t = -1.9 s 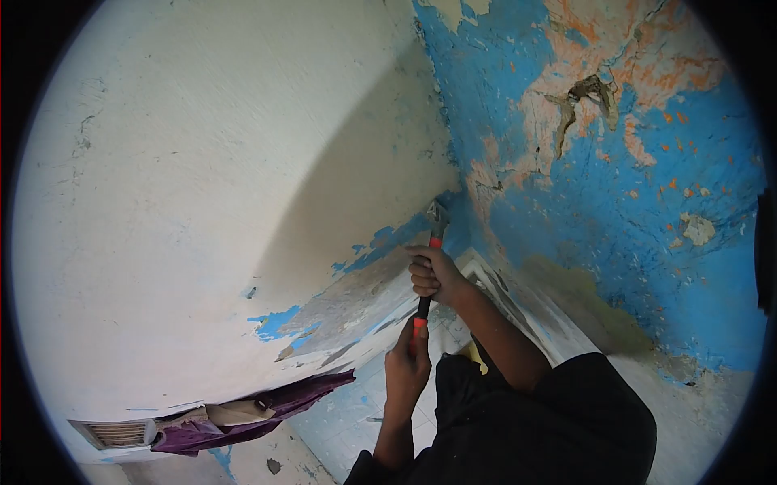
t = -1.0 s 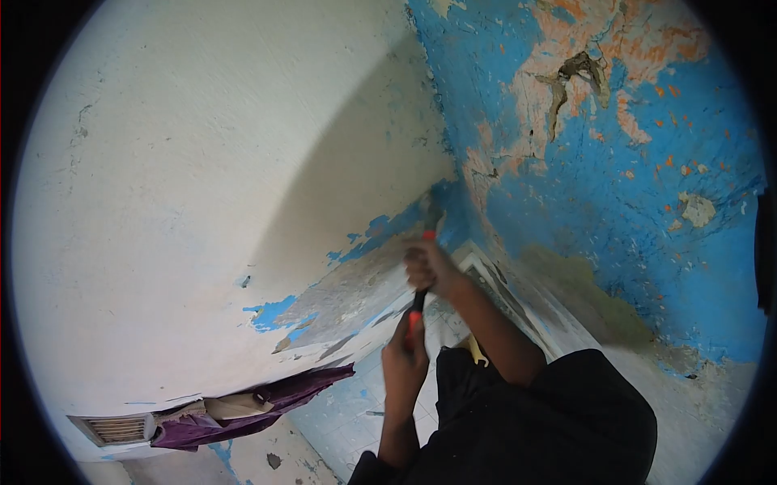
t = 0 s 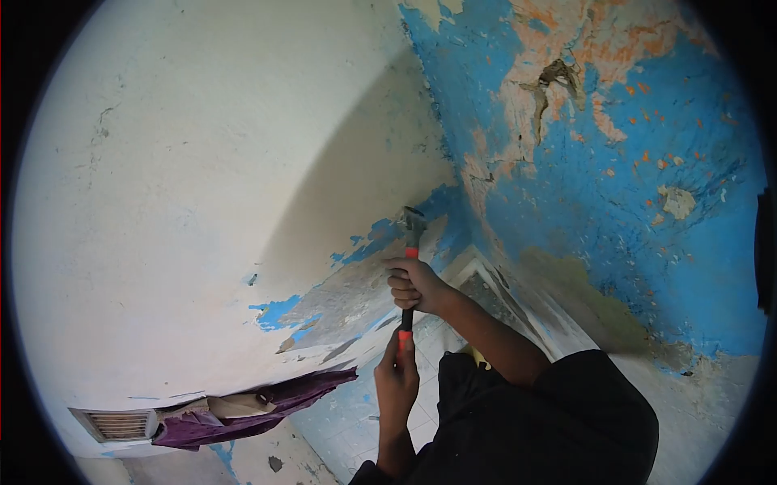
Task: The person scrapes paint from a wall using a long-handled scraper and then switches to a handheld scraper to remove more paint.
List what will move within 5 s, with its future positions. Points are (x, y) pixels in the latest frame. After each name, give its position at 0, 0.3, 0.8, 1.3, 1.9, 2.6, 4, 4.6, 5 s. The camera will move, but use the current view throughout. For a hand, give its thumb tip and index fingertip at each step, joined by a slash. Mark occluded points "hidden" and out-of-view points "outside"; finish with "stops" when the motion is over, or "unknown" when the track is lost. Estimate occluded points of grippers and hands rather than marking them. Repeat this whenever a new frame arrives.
paint scraper with orange and black handle: (409, 284) (438, 253) (441, 249) (439, 249) (430, 262) (434, 260) (432, 262) (382, 313) (388, 299)
left hand: (410, 342)/(402, 333) (433, 310)/(425, 302) (433, 303)/(423, 291) (430, 304)/(419, 288) (425, 321)/(414, 305) (428, 309)/(420, 295) (426, 312)/(419, 298) (386, 367)/(380, 353) (383, 352)/(376, 337)
right hand: (386, 258)/(413, 271) (420, 219)/(444, 236) (422, 211)/(448, 230) (422, 211)/(446, 231) (410, 230)/(434, 248) (415, 230)/(437, 245) (415, 229)/(433, 245) (358, 287)/(378, 303) (368, 268)/(387, 285)

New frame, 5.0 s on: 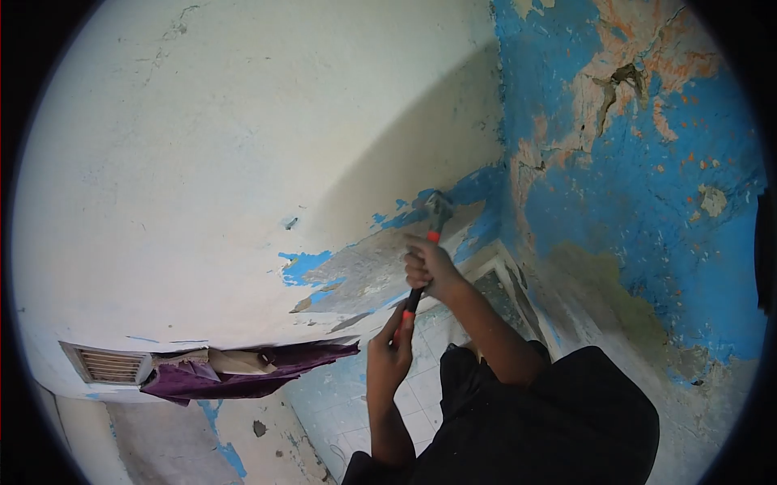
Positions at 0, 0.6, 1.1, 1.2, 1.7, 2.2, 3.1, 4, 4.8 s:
paint scraper with orange and black handle: (422, 269) (443, 255) (412, 288) (417, 280) (447, 280) (435, 272) (425, 276) (427, 278) (427, 266)
left hand: (410, 321)/(404, 306) (430, 306)/(423, 291) (405, 338)/(403, 325) (408, 329)/(405, 315) (462, 320)/(457, 334) (449, 311)/(448, 323) (451, 313)/(452, 323) (449, 319)/(449, 332) (451, 307)/(452, 321)
right hand: (407, 236)/(424, 255) (430, 220)/(447, 239) (395, 256)/(412, 274) (399, 250)/(414, 268) (430, 264)/(442, 278) (417, 258)/(428, 273) (406, 263)/(419, 279) (407, 266)/(421, 282) (402, 253)/(420, 270)

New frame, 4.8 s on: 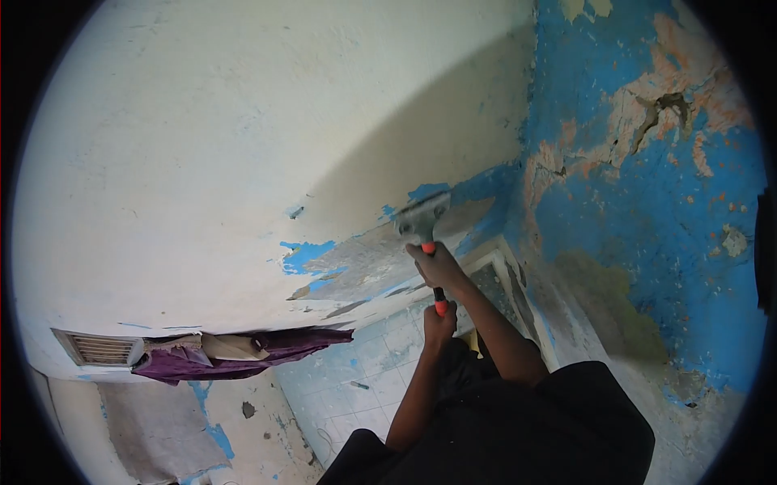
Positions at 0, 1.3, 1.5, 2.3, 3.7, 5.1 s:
paint scraper with orange and black handle: (432, 261) (436, 270) (434, 269) (435, 277) (426, 264) (421, 274)
right hand: (409, 247)/(426, 266) (413, 262)/(428, 277) (411, 261)/(427, 276) (411, 269)/(427, 284) (398, 259)/(415, 275) (394, 270)/(413, 284)

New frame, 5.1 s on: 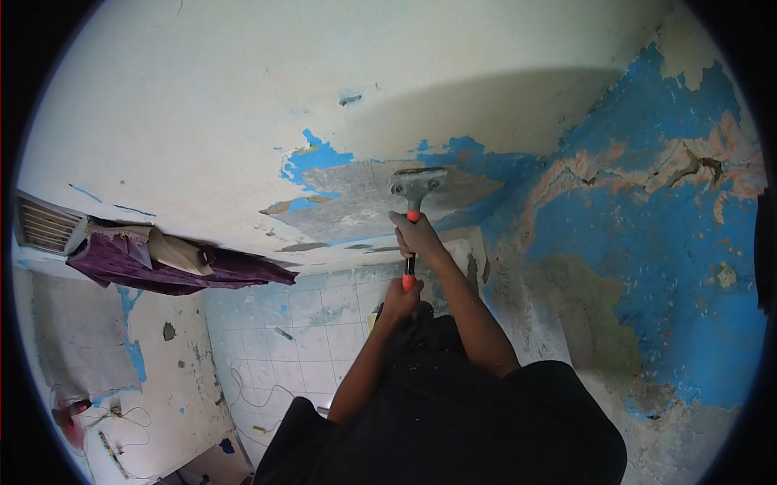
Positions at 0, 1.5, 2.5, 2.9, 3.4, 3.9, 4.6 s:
left hand: (420, 280)/(415, 293) (425, 273)/(419, 286) (426, 283)/(421, 295) (425, 283)/(420, 294) (432, 280)/(427, 294) (432, 284)/(427, 297) (434, 275)/(430, 286)
right hand: (391, 214)/(407, 234) (396, 198)/(413, 218) (390, 216)/(407, 233) (392, 214)/(410, 230) (397, 209)/(415, 227) (397, 219)/(413, 235) (388, 207)/(406, 225)

